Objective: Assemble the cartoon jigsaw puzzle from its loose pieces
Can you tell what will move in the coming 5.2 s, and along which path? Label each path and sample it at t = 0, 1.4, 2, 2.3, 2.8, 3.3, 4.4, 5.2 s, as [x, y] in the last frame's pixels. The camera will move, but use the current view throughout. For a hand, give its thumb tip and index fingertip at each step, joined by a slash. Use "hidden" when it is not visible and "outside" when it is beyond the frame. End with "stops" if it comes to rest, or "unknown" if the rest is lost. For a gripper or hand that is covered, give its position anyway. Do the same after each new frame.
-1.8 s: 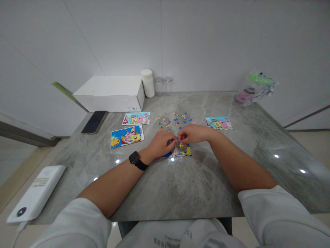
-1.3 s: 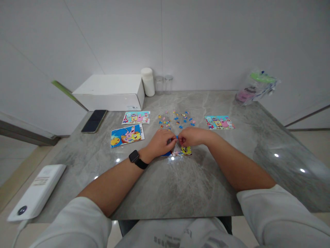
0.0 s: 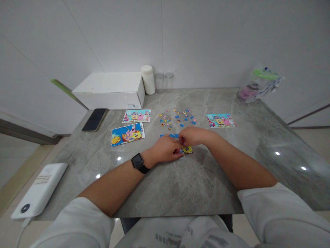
yellow and white jigsaw piece: hidden hidden hidden hidden hidden hidden [179, 125] [187, 137]
left hand: [184, 156]/[176, 155] [183, 144]/[174, 150] [178, 138]/[170, 147] [178, 137]/[170, 146] [177, 136]/[171, 145] [177, 135]/[170, 145] [178, 129]/[176, 135] [187, 139]/[183, 144]
right hand: [185, 146]/[182, 146] [202, 107]/[201, 108] [195, 123]/[192, 121] [191, 119]/[190, 117] [185, 114]/[185, 113] unknown

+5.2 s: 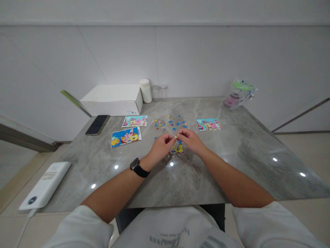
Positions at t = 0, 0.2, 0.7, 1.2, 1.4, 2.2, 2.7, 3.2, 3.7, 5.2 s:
yellow and white jigsaw piece: [176, 137] [175, 140] [179, 143] [178, 146] [178, 147] [178, 147] [178, 147] hidden hidden hidden
left hand: [176, 139]/[173, 143] [176, 144]/[175, 145] [173, 153]/[175, 150] [174, 154]/[178, 154] [174, 154]/[178, 154] [174, 154]/[177, 154] [174, 154]/[177, 153] [174, 153]/[179, 151] [167, 139]/[171, 138] [148, 124]/[147, 133]
right hand: [176, 136]/[177, 138] [176, 140]/[177, 140] [180, 142]/[180, 142] [180, 145]/[178, 146] [180, 145]/[178, 146] [179, 146]/[178, 147] [179, 146]/[177, 146] [181, 141]/[179, 141] [183, 136]/[181, 136] [190, 117]/[188, 120]

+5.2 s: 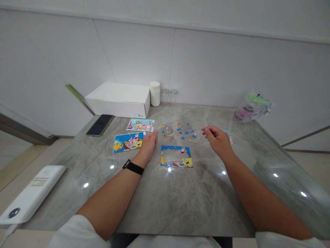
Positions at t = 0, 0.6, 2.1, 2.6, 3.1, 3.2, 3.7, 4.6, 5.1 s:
blue and orange jigsaw piece: hidden hidden [182, 125] [168, 136] [167, 139] stops
left hand: [157, 131]/[155, 141] [157, 130]/[155, 140] [158, 130]/[156, 140] [164, 134]/[162, 139] [166, 138]/[164, 142] [167, 138]/[164, 142] [167, 138]/[164, 143] stops
right hand: [205, 129]/[201, 131] [206, 104]/[195, 118] [182, 127]/[181, 126] [170, 139]/[170, 137] [169, 140]/[168, 138] [169, 140]/[168, 138] [169, 140]/[168, 138] [169, 140]/[169, 138] [169, 142]/[169, 140]

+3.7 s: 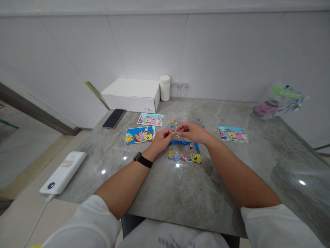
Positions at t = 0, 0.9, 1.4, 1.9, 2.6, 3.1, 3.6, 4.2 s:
blue and orange jigsaw piece: [176, 134] [176, 133] [177, 134] [177, 145] [172, 151] stops
left hand: [176, 133]/[172, 138] [176, 133]/[174, 138] [175, 134]/[174, 140] [169, 130]/[168, 135] [170, 158]/[167, 152] stops
right hand: [177, 135]/[176, 133] [177, 134]/[177, 132] [178, 137]/[177, 135] [179, 145]/[176, 145] [177, 153]/[174, 154] [176, 151]/[173, 154] [175, 153]/[173, 153] [174, 154]/[172, 153]

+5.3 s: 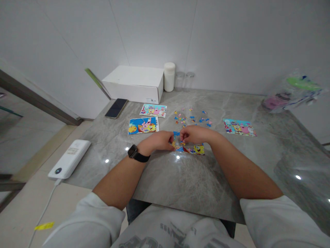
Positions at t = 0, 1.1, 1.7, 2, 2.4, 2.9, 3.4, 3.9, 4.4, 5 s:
left hand: [174, 150]/[171, 143] [174, 145]/[171, 143] [175, 149]/[172, 143] [176, 150]/[171, 143] [176, 149]/[172, 143] [176, 149]/[172, 143] [176, 150]/[172, 143] [185, 151]/[180, 146] [175, 127]/[171, 131] [169, 120]/[169, 125]
right hand: [185, 142]/[182, 142] [183, 136]/[180, 136] [182, 143]/[180, 144] [182, 144]/[180, 145] [182, 144]/[181, 145] [181, 143]/[180, 144] [183, 138]/[181, 138] [186, 131]/[186, 130] [198, 120]/[198, 121] [219, 106]/[218, 108]

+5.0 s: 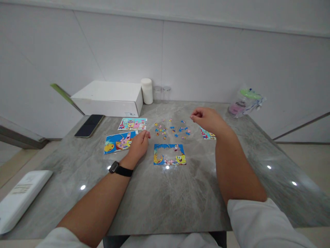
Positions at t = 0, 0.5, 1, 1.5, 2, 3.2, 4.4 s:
multicolored jigsaw piece: hidden hidden hidden hidden hidden [163, 140] [174, 142]
left hand: [148, 133]/[149, 139] [151, 140]/[158, 134] [153, 141]/[157, 135] [151, 140]/[152, 138] [152, 139]/[153, 137] [163, 139]/[162, 141] [169, 151]/[171, 145]
right hand: [192, 117]/[191, 119] [179, 127]/[178, 128] [179, 127]/[178, 128] [179, 128]/[179, 128] [177, 129]/[177, 130] [165, 139]/[168, 141] [176, 143]/[177, 145]

